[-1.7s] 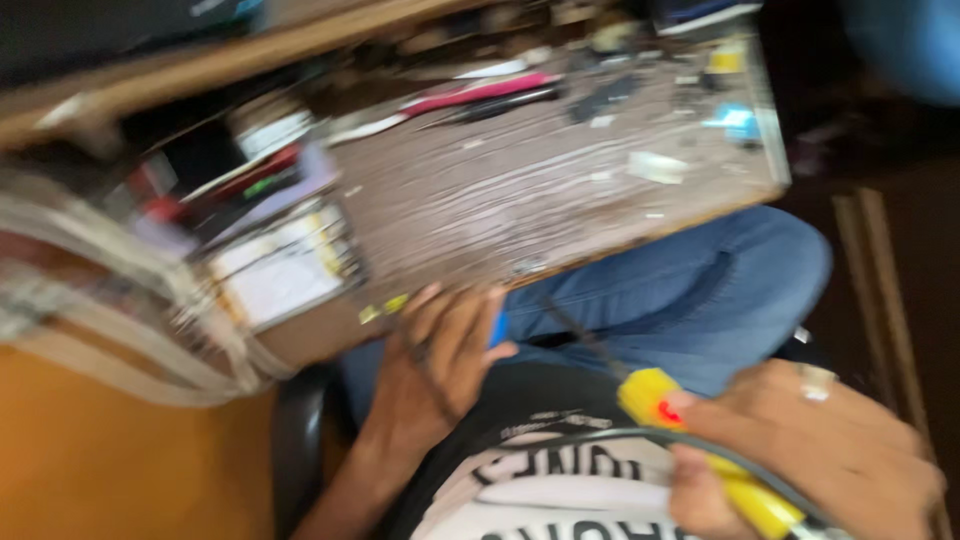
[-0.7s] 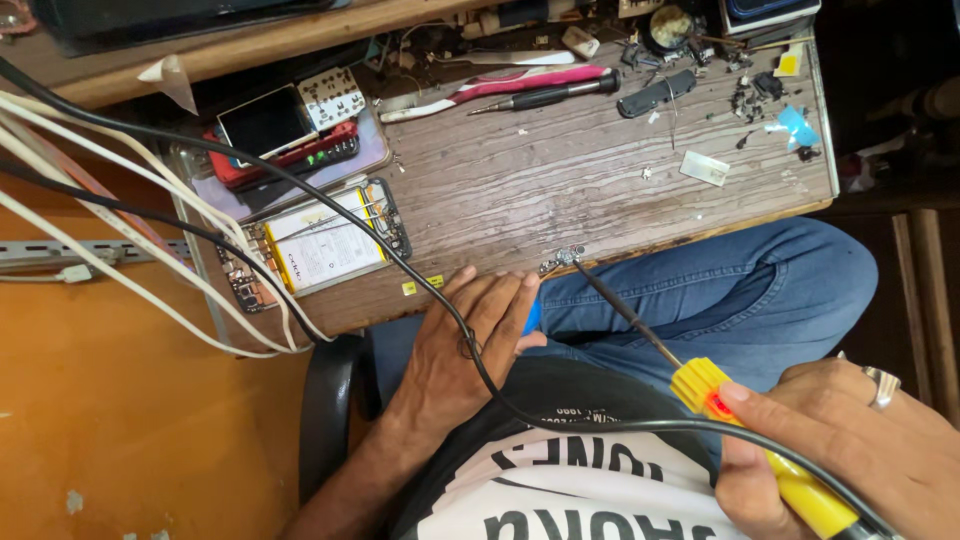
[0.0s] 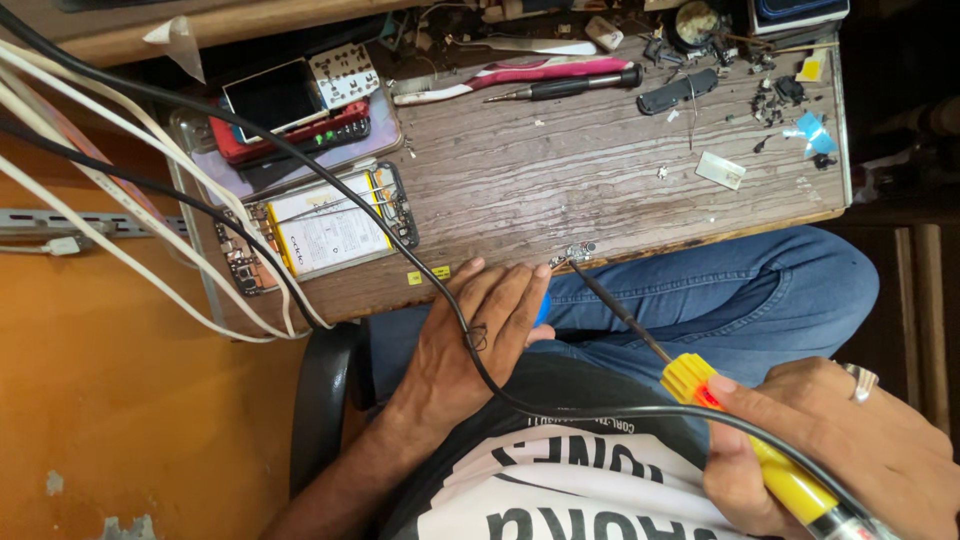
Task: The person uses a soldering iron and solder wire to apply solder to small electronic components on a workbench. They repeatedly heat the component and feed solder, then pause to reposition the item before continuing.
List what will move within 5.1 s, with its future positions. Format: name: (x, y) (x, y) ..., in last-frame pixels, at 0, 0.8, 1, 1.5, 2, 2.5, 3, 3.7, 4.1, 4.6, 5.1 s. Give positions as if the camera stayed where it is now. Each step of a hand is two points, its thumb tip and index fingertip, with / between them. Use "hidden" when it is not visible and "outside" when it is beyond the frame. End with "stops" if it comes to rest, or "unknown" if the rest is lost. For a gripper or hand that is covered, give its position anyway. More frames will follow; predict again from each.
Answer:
yellow soldering iron: (693, 382) (687, 375) (684, 375) (667, 386) (669, 380) (696, 400) (688, 386) (678, 375) (692, 384) (685, 380) (683, 381)
right hand: (721, 432)/(713, 379) (707, 423)/(714, 373) (711, 427)/(709, 374) (660, 434)/(691, 381) (684, 408)/(691, 370) (716, 441)/(721, 403) (712, 422)/(714, 388) (705, 404)/(698, 373) (719, 420)/(718, 384) (714, 440)/(704, 388) (708, 444)/(700, 390)

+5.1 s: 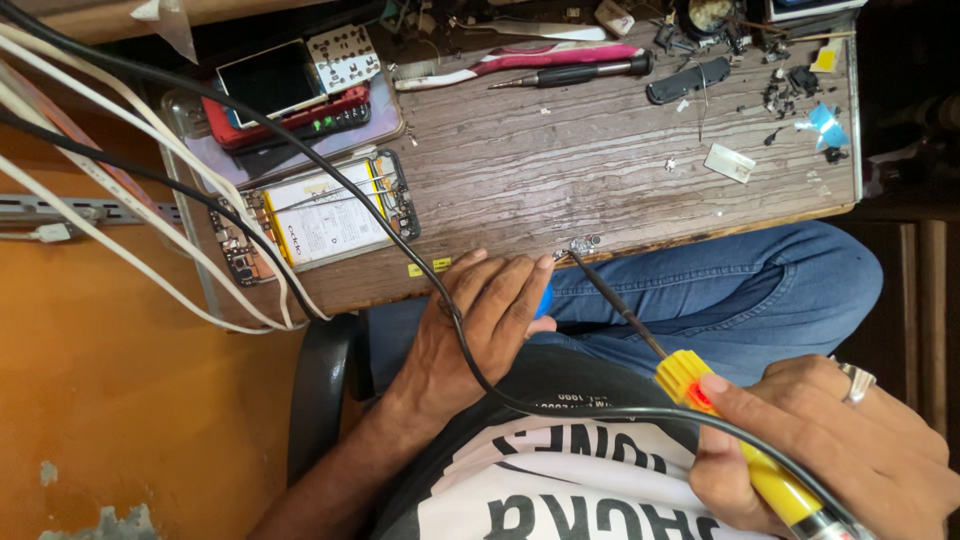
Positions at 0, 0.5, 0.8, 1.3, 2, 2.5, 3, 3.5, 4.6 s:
yellow soldering iron: (687, 378) (686, 369) (682, 368) (684, 366) (680, 366) (698, 396) (691, 388) (682, 380) (681, 367)
right hand: (711, 442)/(704, 387) (704, 412)/(696, 368) (707, 400)/(712, 365) (706, 398)/(718, 363) (703, 396)/(714, 363) (708, 448)/(718, 395) (732, 446)/(721, 396) (725, 441)/(710, 387) (694, 408)/(703, 361)

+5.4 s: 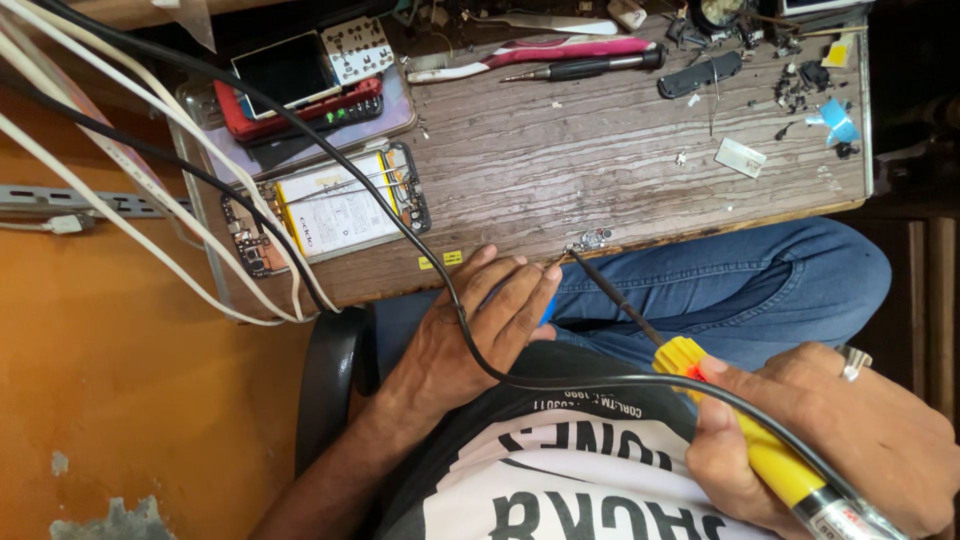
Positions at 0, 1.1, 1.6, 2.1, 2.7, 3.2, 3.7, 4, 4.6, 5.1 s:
yellow soldering iron: (684, 363) (763, 447) (769, 433) (774, 431) (776, 426) (764, 420) (759, 414) (759, 416) (763, 412) (769, 411)
blue solder wire spool: (543, 307) (488, 170) (483, 143) (483, 143) (488, 144) (483, 150) (500, 169) (515, 209) (562, 214) (577, 200)
small circuit board: (590, 241) (590, 241) (590, 241) (592, 225) (589, 225) stops
left hand: (553, 336)/(556, 270) (516, 192)/(518, 119) (571, 229)/(562, 191) (605, 204)/(595, 178) (531, 188)/(501, 118) (514, 181)/(497, 118) (510, 178)/(516, 148) (573, 214)/(540, 183) (602, 230)/(573, 196) (604, 203)/(590, 190)
right hand: (712, 430)/(719, 380) (781, 523)/(796, 467) (799, 471)/(802, 441) (816, 483)/(804, 443) (808, 473)/(804, 424) (819, 485)/(793, 430) (804, 487)/(789, 425) (803, 492)/(791, 428) (792, 469)/(789, 422) (797, 463)/(795, 416)

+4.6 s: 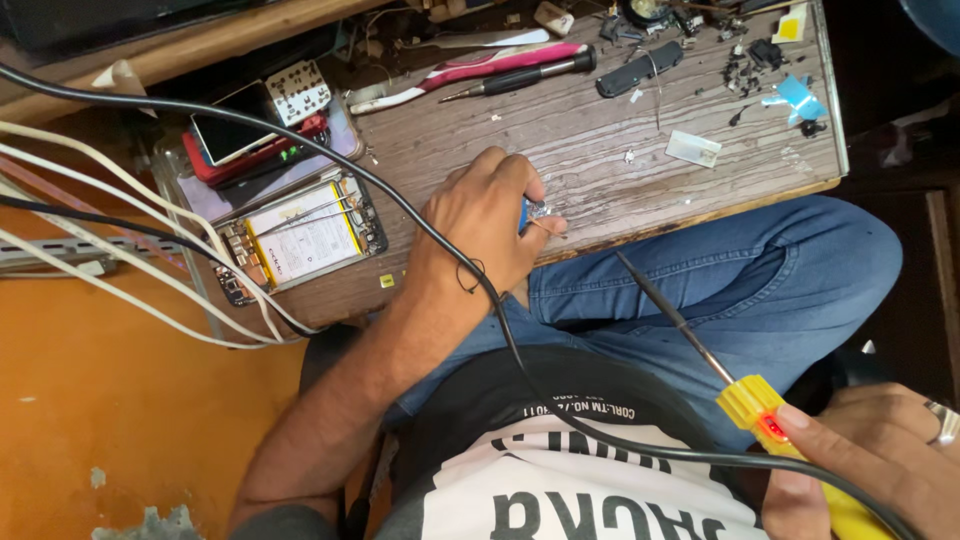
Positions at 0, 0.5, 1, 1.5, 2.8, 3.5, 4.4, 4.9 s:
yellow soldering iron: (751, 403) (756, 402) (748, 394) (743, 399) (755, 399) (758, 398) (736, 391) (726, 390)
blue solder wire spool: (519, 214) (530, 199) (495, 225) (458, 252) (502, 258) (468, 237) (502, 255) (505, 243)
small circuit board: (540, 213) (540, 217) (541, 221) (541, 226) (542, 232) (550, 220) stops
left hand: (560, 227)/(527, 196) (558, 200)/(540, 188) (566, 246)/(572, 238) (507, 255)/(472, 216) (532, 256)/(525, 226) (496, 245)/(479, 209) (523, 246)/(511, 232) (532, 226)/(523, 215)
right hand: (786, 462)/(778, 413) (789, 456)/(782, 406) (785, 442)/(774, 397) (781, 456)/(771, 402) (815, 473)/(791, 400) (797, 462)/(772, 401) (782, 461)/(766, 396) (780, 445)/(755, 394)

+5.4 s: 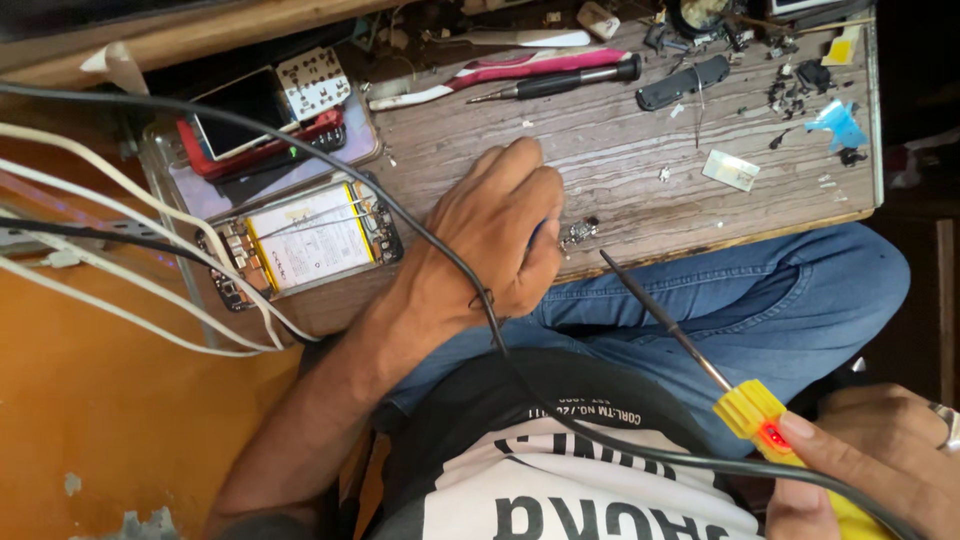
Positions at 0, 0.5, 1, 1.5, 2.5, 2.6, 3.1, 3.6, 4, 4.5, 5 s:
yellow soldering iron: (751, 411) (732, 402) (703, 377) (699, 373) (688, 367) (679, 363) (682, 365) (686, 370) (688, 391) stops
left hand: (545, 233)/(540, 215) (547, 220)/(547, 205) (540, 220)/(544, 200) (540, 223)/(548, 198) (542, 226)/(546, 200) (537, 225)/(545, 201) (531, 234)/(537, 213) (541, 231)/(550, 212) (543, 254)/(560, 221) (531, 233)/(529, 216) (536, 230)/(533, 217)
right hand: (806, 489)/(783, 417) (783, 473)/(749, 406) (755, 423)/(739, 376) (753, 436)/(723, 371) (716, 437)/(704, 376) (701, 417)/(703, 364) (719, 443)/(716, 390) (726, 455)/(724, 399) (694, 470)/(693, 383) (719, 473)/(727, 407) (708, 461)/(724, 405)

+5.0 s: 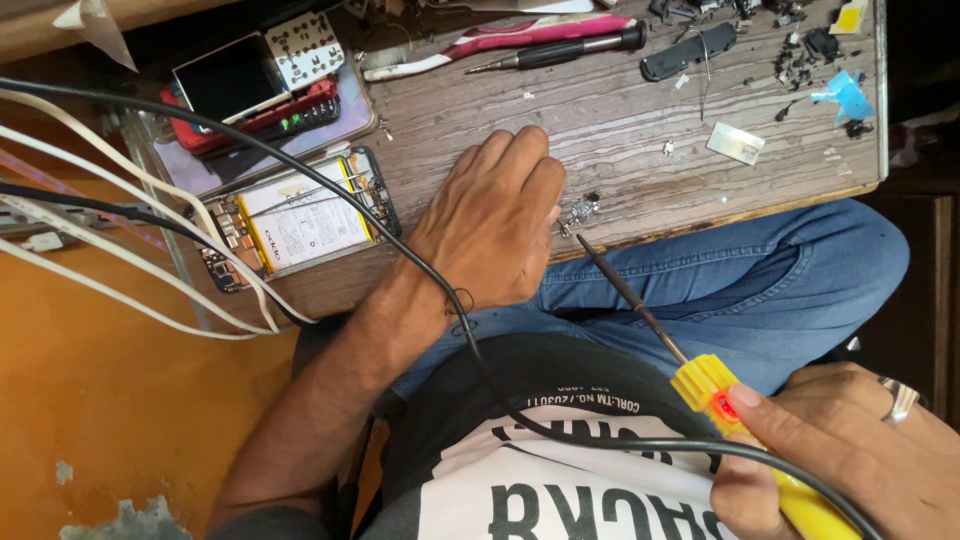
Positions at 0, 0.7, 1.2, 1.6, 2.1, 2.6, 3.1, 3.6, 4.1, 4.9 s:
yellow soldering iron: (706, 384) (691, 370) (705, 388) (696, 376) (693, 373) (685, 376) (686, 380) (688, 381) (693, 388) (760, 419)
left hand: (548, 214)/(545, 200) (547, 208)/(548, 198) (538, 215)/(546, 199) (537, 216)/(545, 200) (540, 216)/(547, 200) (537, 211)/(542, 202) (529, 256)/(543, 224) (543, 273)/(544, 249) (545, 286)/(546, 256) (511, 143)/(504, 110)
right hand: (719, 450)/(739, 395) (700, 447)/(721, 376) (723, 449)/(735, 397) (703, 447)/(723, 377) (696, 447)/(718, 379) (679, 446)/(707, 380) (673, 462)/(706, 381) (680, 464)/(710, 384) (691, 452)/(720, 388) (780, 462)/(796, 433)

